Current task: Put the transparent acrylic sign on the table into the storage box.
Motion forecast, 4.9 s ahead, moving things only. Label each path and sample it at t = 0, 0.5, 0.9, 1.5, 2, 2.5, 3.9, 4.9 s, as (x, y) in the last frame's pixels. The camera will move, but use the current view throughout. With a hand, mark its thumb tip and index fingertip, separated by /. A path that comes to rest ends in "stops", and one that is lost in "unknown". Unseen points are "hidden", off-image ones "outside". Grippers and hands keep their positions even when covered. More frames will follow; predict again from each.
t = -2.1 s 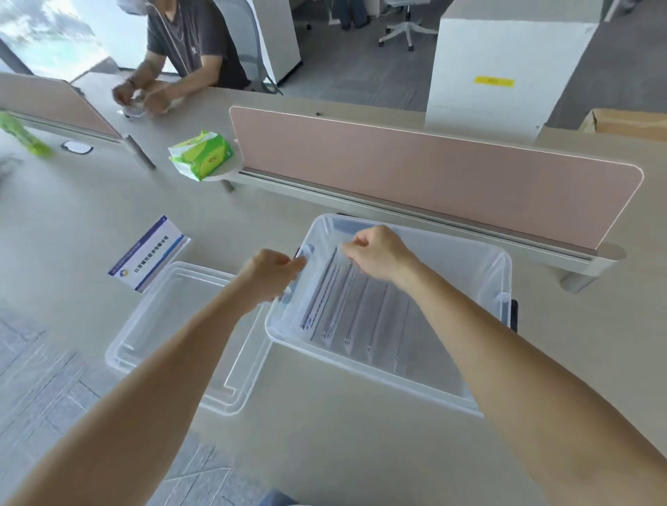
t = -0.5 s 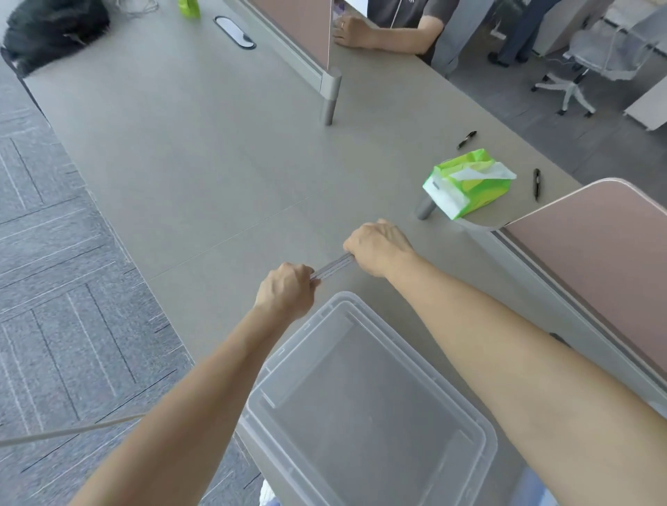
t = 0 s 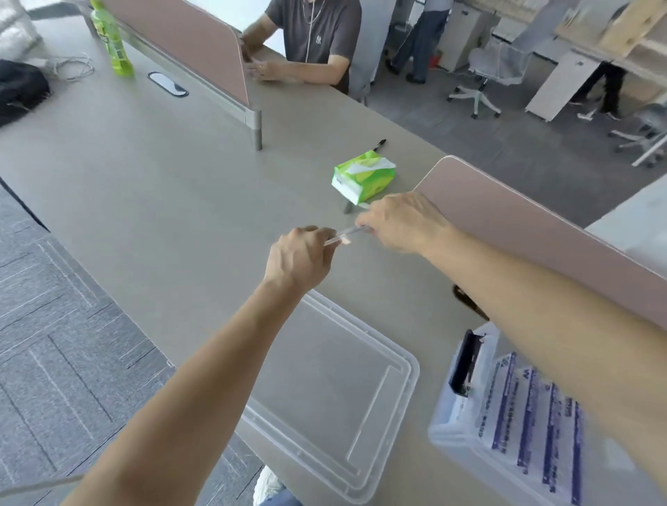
acrylic sign with white and purple card: (345, 234) (625, 265) outside outside outside outside (592, 454) (596, 457)
left hand: (335, 237)/(333, 230) outside/(527, 247) outside outside outside outside (598, 495)/(584, 483) (593, 499)/(582, 494)
right hand: (370, 220)/(366, 221) (660, 302)/outside outside outside outside outside (597, 398)/(597, 424) (603, 417)/(598, 432)

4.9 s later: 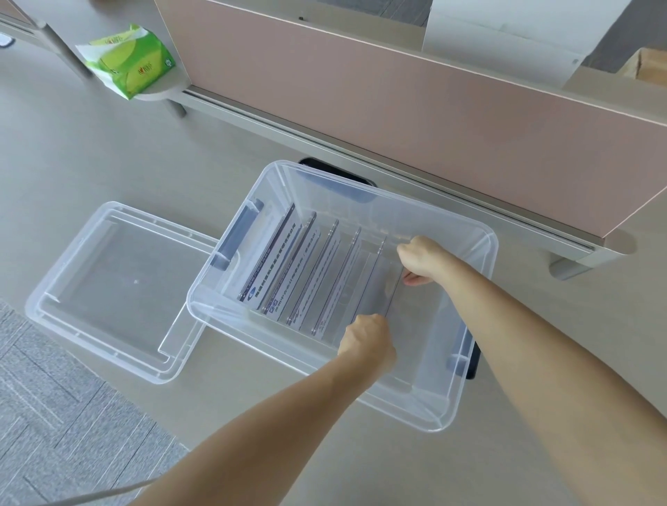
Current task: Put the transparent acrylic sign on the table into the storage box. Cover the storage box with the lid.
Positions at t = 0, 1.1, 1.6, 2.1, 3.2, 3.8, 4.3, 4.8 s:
acrylic sign with white and purple card: (392, 298) (382, 313) stops
clear plastic box lid: (127, 290) (127, 290) (129, 290) (155, 293) (51, 214) (73, 242) (56, 130) (235, 175)
left hand: (372, 338)/(373, 336) (167, 237)/(163, 257) (81, 235)/(84, 230) (78, 241)/(79, 239) outside outside outside (117, 121)/(119, 139)
right hand: (407, 256)/(399, 273) (234, 228)/(240, 235) (140, 253)/(155, 259) (164, 257)/(224, 259) (68, 194)/(68, 182) (25, 233)/(34, 241) (63, 173)/(19, 131) (244, 271)/(195, 200)

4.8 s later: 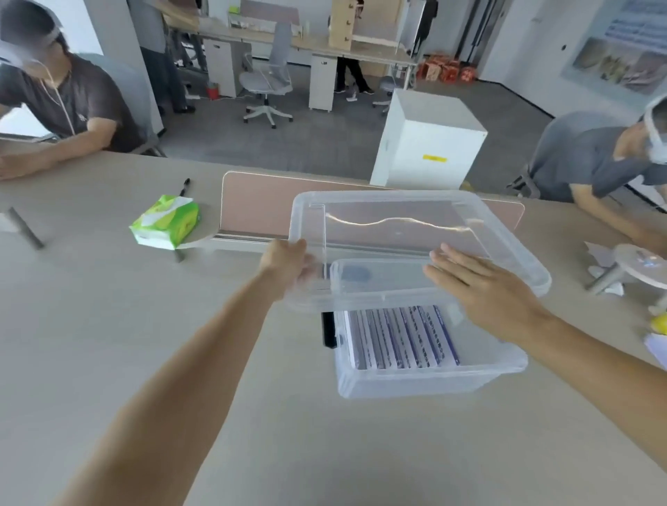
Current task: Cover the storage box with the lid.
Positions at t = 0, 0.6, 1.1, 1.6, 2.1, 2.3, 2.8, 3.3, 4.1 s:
clear plastic box lid: (412, 250) (449, 293) (444, 301) (428, 311) (423, 318) (423, 317) stops
left hand: (300, 246)/(305, 256) (356, 271)/(356, 277) (365, 287)/(358, 301) (348, 301)/(341, 291) (343, 306)/(330, 318) (351, 305)/(328, 298) (393, 283)/(373, 259) (426, 301)/(413, 278) (405, 319)/(387, 290)
right hand: (476, 276)/(428, 258) (507, 278)/(516, 277) (511, 293)/(507, 278) (495, 300)/(492, 287) (499, 310)/(492, 292) (493, 309)/(489, 293) (438, 293)/(437, 270) (426, 304)/(417, 281) (445, 324)/(444, 294)

